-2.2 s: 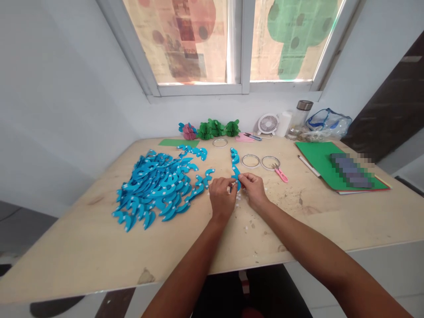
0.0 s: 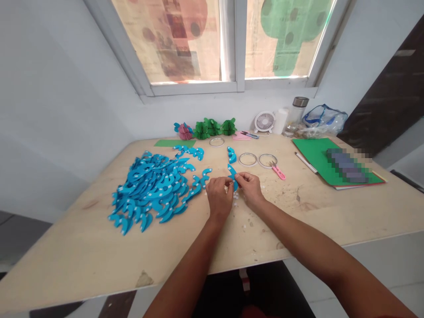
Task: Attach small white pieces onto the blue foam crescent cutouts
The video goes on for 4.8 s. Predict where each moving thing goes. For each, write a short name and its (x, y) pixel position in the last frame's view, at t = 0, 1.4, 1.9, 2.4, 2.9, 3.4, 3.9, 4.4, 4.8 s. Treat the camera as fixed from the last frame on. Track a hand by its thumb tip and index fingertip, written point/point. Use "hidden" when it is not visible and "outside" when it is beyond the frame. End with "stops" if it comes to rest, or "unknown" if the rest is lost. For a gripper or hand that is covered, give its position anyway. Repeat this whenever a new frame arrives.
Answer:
blue foam crescent piece: (233, 176) (231, 182) (229, 187) (229, 191) stops
left hand: (230, 184)/(233, 184) (226, 178)/(225, 174) (227, 178)/(227, 181) stops
right hand: (235, 176)/(234, 178) (233, 178)/(232, 180) (229, 181)/(229, 183) stops

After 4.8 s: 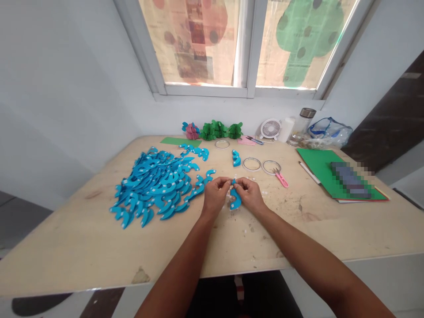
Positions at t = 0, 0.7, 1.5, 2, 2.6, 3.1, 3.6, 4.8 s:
blue foam crescent piece: (235, 195) (235, 195) (241, 187) (239, 188) (238, 186) (235, 184) (235, 180) (239, 173)
left hand: (231, 183)/(233, 183) (231, 185)/(232, 186) (228, 185)/(231, 185) (235, 188)/(237, 191) (234, 187)/(235, 190) (232, 184)/(233, 187) (232, 182)/(232, 183) (237, 188)/(236, 181)
right hand: (235, 186)/(233, 187) (235, 186)/(232, 186) (243, 178)/(242, 178) (240, 179)/(239, 179) (241, 179)/(238, 180) (239, 180)/(236, 179) (238, 183)/(237, 185) (238, 181)/(239, 189)

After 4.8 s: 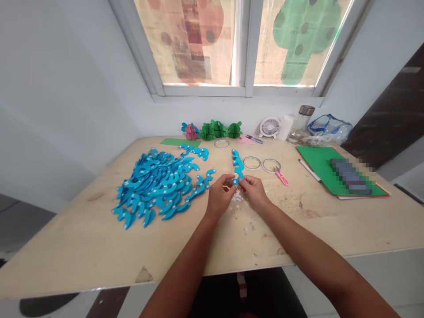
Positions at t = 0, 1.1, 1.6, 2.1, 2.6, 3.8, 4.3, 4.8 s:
left hand: (237, 186)/(236, 180) (232, 184)/(235, 184) (231, 183)/(234, 184) (232, 184)/(234, 185) (231, 184)/(233, 185) (232, 183)/(232, 185) (231, 185)/(232, 187) (225, 184)/(225, 181)

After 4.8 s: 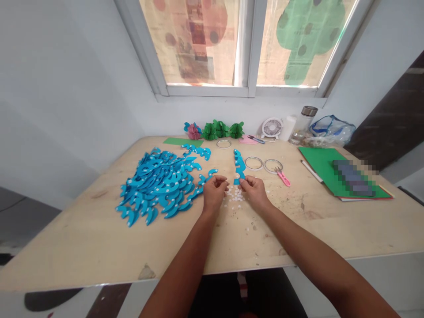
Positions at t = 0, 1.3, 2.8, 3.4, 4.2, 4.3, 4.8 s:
blue foam crescent piece: (240, 172) (232, 178) (241, 171) (243, 168) (244, 167) (240, 169) (234, 173)
blue foam crescent piece: (211, 174) (211, 174) (222, 170) (232, 176) (225, 172) (223, 172) (224, 178)
left hand: (227, 184)/(227, 181) (229, 179)/(231, 182) (219, 175)/(220, 175) (228, 178)/(232, 174) (225, 171)/(222, 171) (224, 170)/(220, 171) (226, 170)/(225, 174)
right hand: (239, 181)/(239, 189) (235, 186)/(236, 193) (242, 177)/(240, 182) (245, 174)/(241, 175) (246, 175)/(243, 175) (242, 178)/(239, 178) (237, 182)/(234, 186)

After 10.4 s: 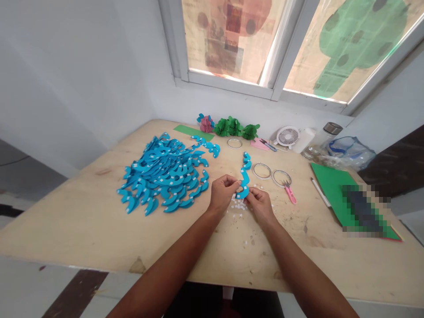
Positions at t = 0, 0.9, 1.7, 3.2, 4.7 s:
blue foam crescent piece: (244, 185) (242, 187) (242, 184) (247, 189) (245, 194)
blue foam crescent piece: (244, 185) (242, 186) (242, 183) (246, 188) (245, 193)
left hand: (241, 183)/(239, 185) (240, 185)/(241, 183) (240, 183)/(239, 181) (247, 191)/(247, 186) (246, 191)/(243, 194)

